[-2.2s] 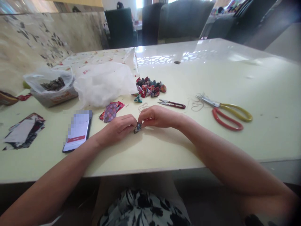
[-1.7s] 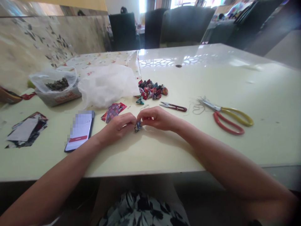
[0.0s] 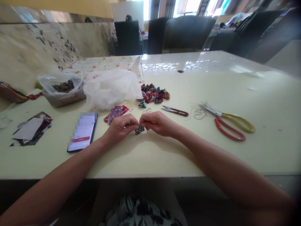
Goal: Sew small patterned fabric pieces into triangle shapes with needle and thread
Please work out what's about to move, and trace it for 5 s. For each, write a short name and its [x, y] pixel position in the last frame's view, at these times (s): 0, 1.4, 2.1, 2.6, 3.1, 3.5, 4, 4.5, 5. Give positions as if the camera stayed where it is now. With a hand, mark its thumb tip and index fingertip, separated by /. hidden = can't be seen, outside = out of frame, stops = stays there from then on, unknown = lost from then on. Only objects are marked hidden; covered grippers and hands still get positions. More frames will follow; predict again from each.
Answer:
small blue patterned fabric triangle with thread: [140, 129] [143, 129] [143, 127] [143, 128] [144, 132] [140, 123] [141, 126] [141, 130] [139, 131]
left hand: [139, 126]/[138, 127] [139, 130]/[141, 133] [140, 127]/[140, 130] [140, 128]/[140, 132] [141, 129]/[140, 133] [137, 123]/[137, 127] [140, 128]/[141, 130] [142, 128]/[142, 131] [140, 128]/[138, 130]
right hand: [143, 124]/[143, 128] [145, 126]/[144, 128] [148, 124]/[150, 127] [146, 123]/[146, 127] [145, 127]/[146, 131] [146, 119]/[147, 121] [144, 124]/[148, 127] [145, 126]/[147, 130] [143, 126]/[145, 129]

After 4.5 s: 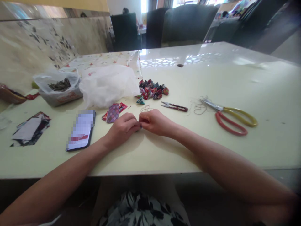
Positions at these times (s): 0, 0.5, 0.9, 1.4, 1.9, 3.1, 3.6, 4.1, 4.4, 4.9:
left hand: [140, 125]/[140, 128] [138, 125]/[136, 127] [135, 123]/[134, 124] [136, 125]/[136, 121] [135, 120]/[136, 121] [133, 125]/[132, 127] [134, 126]/[133, 127] [134, 121]/[132, 118] [134, 121]/[134, 121] [135, 125]/[131, 126]
right hand: [143, 123]/[145, 126] [141, 123]/[143, 126] [139, 124]/[140, 126] [141, 123]/[142, 126] [141, 121]/[143, 125] [140, 126]/[142, 127] [140, 124]/[140, 125] [142, 117]/[141, 121] [142, 118]/[142, 121] [139, 121]/[140, 124]

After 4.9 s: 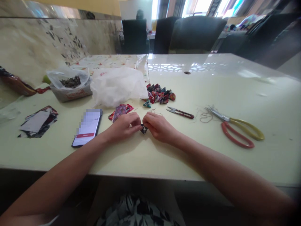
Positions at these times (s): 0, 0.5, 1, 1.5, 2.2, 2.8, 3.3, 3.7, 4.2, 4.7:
small blue patterned fabric triangle with thread: [144, 129] [142, 123] [141, 124] [141, 127] [142, 128] [143, 124] [142, 123] [143, 122] [143, 119] [143, 119]
left hand: [142, 127]/[138, 128] [140, 120]/[139, 121] [140, 121]/[139, 122] [141, 122]/[140, 125] [142, 122]/[141, 125] [144, 122]/[142, 122] [143, 120]/[140, 122] [142, 120]/[141, 122] [141, 118]/[138, 120] [144, 121]/[141, 117]
right hand: [146, 123]/[147, 127] [150, 115]/[150, 118] [146, 121]/[144, 122] [145, 125]/[147, 127] [144, 124]/[146, 126] [146, 120]/[148, 125] [145, 121]/[146, 123] [146, 117]/[148, 121] [141, 123]/[142, 119] [145, 119]/[146, 120]

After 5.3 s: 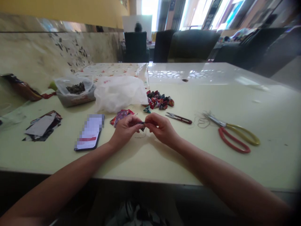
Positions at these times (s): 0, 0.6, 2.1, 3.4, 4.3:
left hand: [145, 125]/[141, 124] [144, 125]/[141, 124] [137, 117]/[141, 121] [141, 123]/[138, 125] [141, 124]/[139, 126]

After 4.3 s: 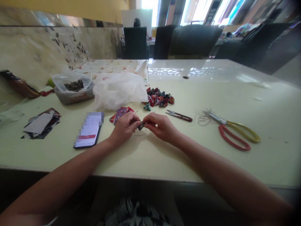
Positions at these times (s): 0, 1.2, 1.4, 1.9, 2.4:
left hand: [141, 121]/[138, 124] [143, 124]/[141, 120] [143, 124]/[140, 124] [143, 127]/[140, 129] [144, 123]/[140, 123]

